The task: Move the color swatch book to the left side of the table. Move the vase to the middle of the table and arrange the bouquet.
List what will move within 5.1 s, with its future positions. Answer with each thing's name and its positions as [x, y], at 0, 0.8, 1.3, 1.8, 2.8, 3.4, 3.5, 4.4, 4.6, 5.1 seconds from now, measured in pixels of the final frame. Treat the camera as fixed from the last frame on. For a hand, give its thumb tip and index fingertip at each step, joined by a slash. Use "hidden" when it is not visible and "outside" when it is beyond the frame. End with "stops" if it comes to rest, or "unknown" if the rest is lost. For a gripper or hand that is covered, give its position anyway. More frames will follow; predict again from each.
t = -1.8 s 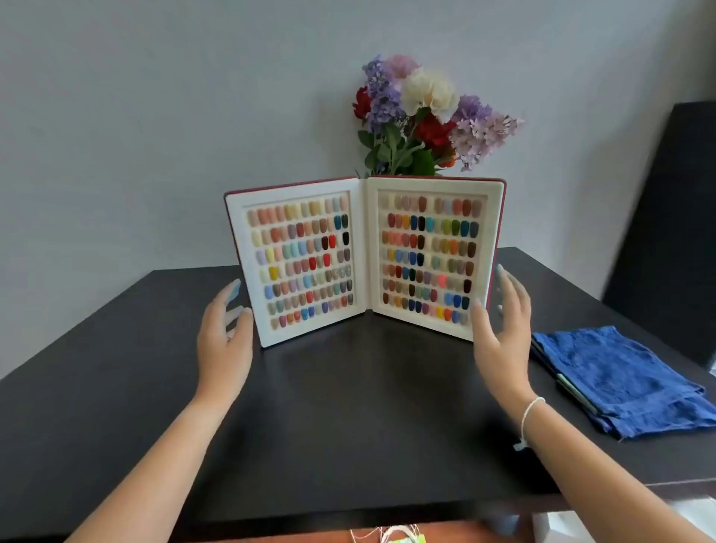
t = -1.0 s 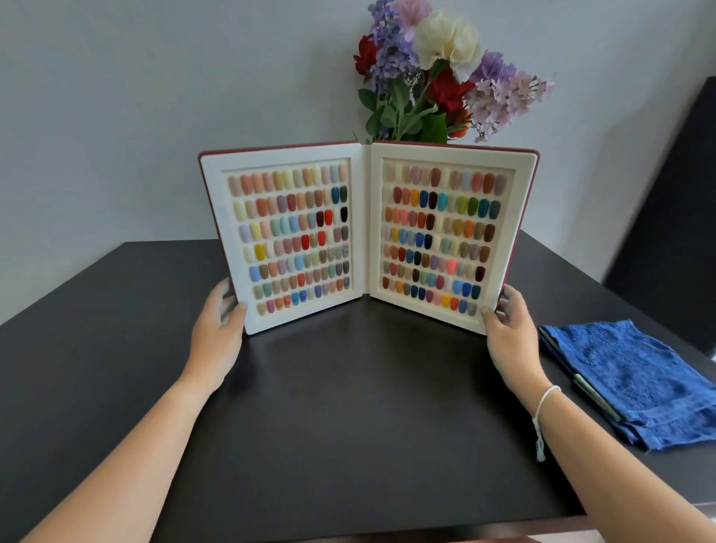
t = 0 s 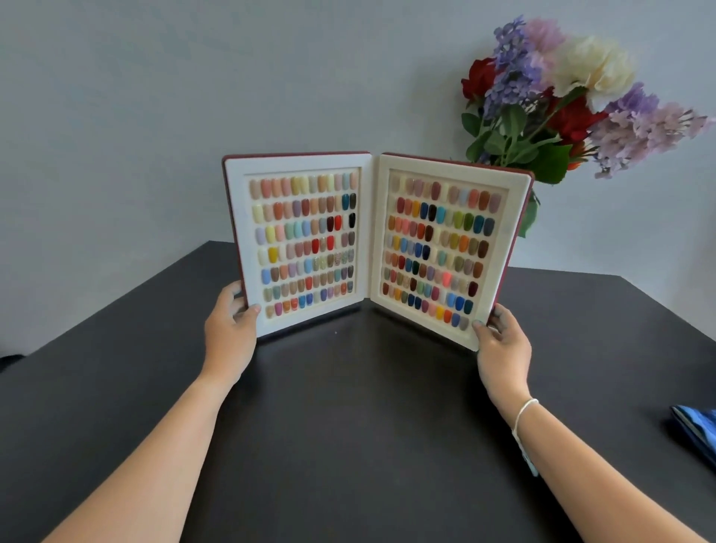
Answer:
nail color swatch book: [373, 231] [252, 200] [253, 203] [260, 204] stops
left hand: [257, 303]/[251, 282] [180, 270]/[170, 253] [182, 268]/[172, 252] [180, 269]/[171, 249] [177, 268]/[170, 244] [175, 269]/[163, 250] [174, 270]/[163, 251] [237, 285]/[221, 259] [294, 283]/[284, 255] [445, 206]/[443, 182]
right hand: [474, 321]/[483, 300] [339, 251]/[344, 239] [340, 248]/[343, 236] [349, 250]/[354, 236] [348, 249]/[354, 234] [348, 250]/[355, 233] [349, 251]/[355, 233] [411, 287]/[413, 262] [453, 290]/[457, 265] [572, 228]/[582, 211]

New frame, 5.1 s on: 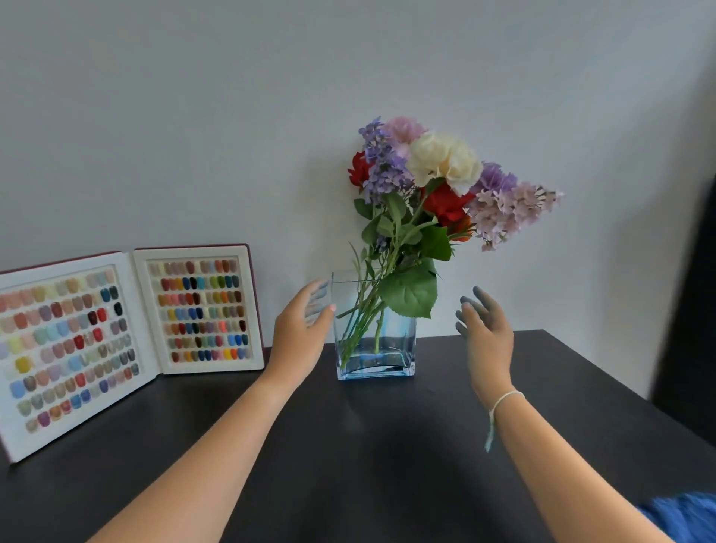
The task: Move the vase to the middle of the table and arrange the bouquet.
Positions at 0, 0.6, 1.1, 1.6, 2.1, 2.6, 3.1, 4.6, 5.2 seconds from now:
bouquet of mixed flowers: [420, 215] [424, 211] [423, 209] [419, 208] [379, 207] [376, 208] [380, 213] [379, 220] [382, 221]
left hand: [331, 302]/[327, 276] [399, 254]/[397, 237] [397, 251]/[395, 241] [386, 246]/[386, 243] [324, 242]/[326, 236] [319, 252]/[318, 245] [327, 264]/[320, 264] [366, 252]/[366, 253] [369, 252]/[360, 242]
right hand: [466, 306]/[471, 287] [437, 257]/[446, 245] [463, 250]/[460, 233] [447, 236]/[450, 233] [431, 229]/[435, 224] [441, 232]/[442, 228] [448, 251]/[448, 241] [432, 240]/[434, 241] [432, 238]/[440, 239]

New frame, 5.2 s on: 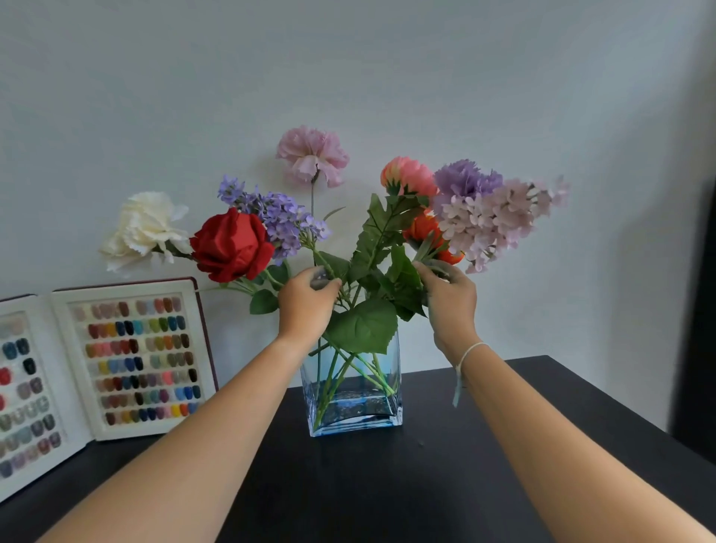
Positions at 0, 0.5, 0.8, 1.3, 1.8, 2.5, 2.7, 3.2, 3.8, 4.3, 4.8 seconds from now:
left hand: [339, 278]/[329, 268] [374, 361]/[373, 308] [320, 321]/[351, 300] [299, 320]/[336, 300] [303, 338]/[347, 310] [376, 281]/[395, 278] [361, 300]/[382, 299] [322, 299]/[354, 288] [346, 319]/[362, 294] [298, 307]/[331, 297] [295, 328]/[327, 309]
right hand: [413, 259]/[422, 260] [433, 264]/[431, 260] [436, 263]/[434, 263] [438, 266]/[435, 266] [441, 306]/[439, 297] [420, 309]/[412, 326] [429, 315]/[435, 310] [438, 322]/[448, 309] [438, 328]/[449, 328] [397, 347]/[400, 336] [400, 357]/[400, 344]

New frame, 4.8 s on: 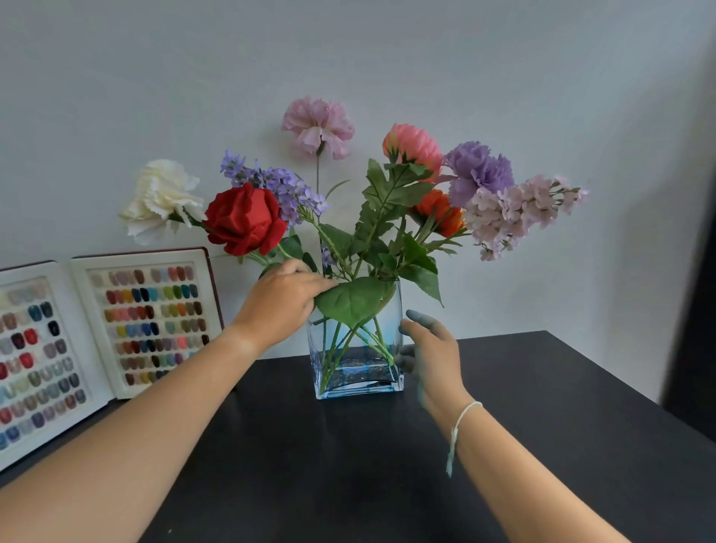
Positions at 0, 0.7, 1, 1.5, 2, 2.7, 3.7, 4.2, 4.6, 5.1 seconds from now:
bouquet of mixed flowers: [359, 215] [359, 215] [359, 215] [354, 217] [354, 217] [345, 212] [342, 216] [340, 216] stops
left hand: [303, 298]/[334, 280] [308, 293]/[332, 277] [318, 302]/[328, 281] [295, 358]/[299, 335] [301, 372]/[296, 353] [315, 381]/[313, 356] [328, 392]/[331, 368] [331, 391]/[333, 365] [333, 411]/[331, 378] [359, 495]/[361, 446]
right hand: [403, 326]/[403, 314] [416, 278]/[413, 263] [411, 284]/[413, 263] [423, 353]/[428, 329] [397, 366]/[409, 345] [411, 371]/[407, 345] [418, 365]/[407, 340] [416, 361]/[406, 338] [423, 374]/[414, 347] [466, 443]/[445, 404]

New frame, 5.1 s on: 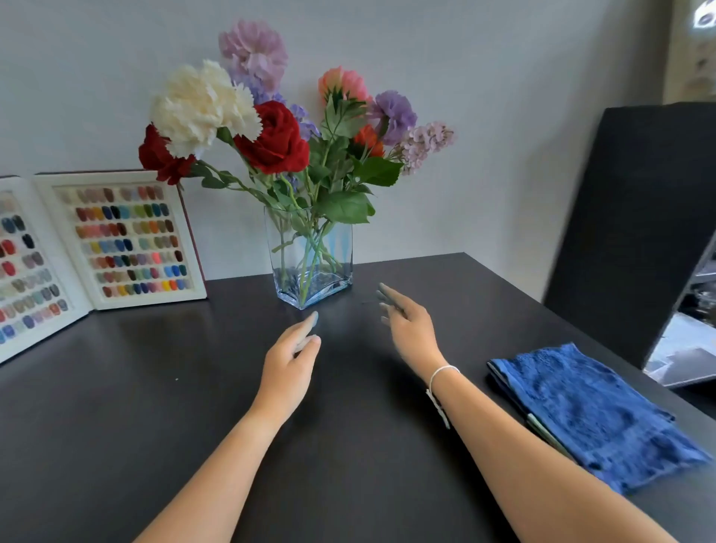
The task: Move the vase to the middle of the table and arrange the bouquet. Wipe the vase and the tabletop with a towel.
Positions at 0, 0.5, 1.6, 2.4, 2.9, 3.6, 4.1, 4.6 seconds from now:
blue towel: [593, 412] [593, 412] [456, 337] [365, 324] [389, 308] [365, 379] [365, 380] [384, 328]
left hand: [317, 338]/[318, 312] [465, 347]/[459, 326] [428, 281]/[439, 266] [315, 261]/[321, 242] [332, 273]/[340, 262] [290, 354]/[302, 341] [286, 338]/[297, 330] [277, 290]/[284, 274]
right hand: [391, 310]/[378, 287] [559, 301]/[542, 282] [529, 280]/[510, 285] [407, 267]/[384, 275] [393, 293]/[380, 279] [359, 338]/[357, 317] [350, 340]/[354, 324] [377, 277]/[375, 276]

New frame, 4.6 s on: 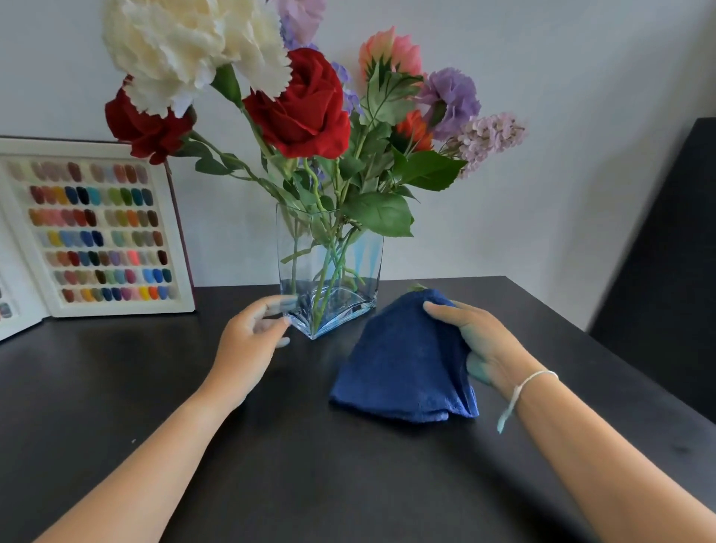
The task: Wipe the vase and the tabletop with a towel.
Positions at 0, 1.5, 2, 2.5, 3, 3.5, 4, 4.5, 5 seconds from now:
blue towel: [408, 362] [358, 301] [351, 283] [354, 289] [339, 279] [374, 271] [373, 266] [351, 268] [348, 283]
left hand: [285, 316]/[298, 298] [320, 293]/[278, 240] stops
right hand: [420, 310]/[415, 308] [347, 282]/[366, 261] [336, 278]/[345, 248] [333, 275]/[371, 245] [330, 294]/[335, 251] [377, 260]/[381, 225] [381, 255]/[374, 221] [357, 285]/[343, 244] [345, 294]/[343, 255]

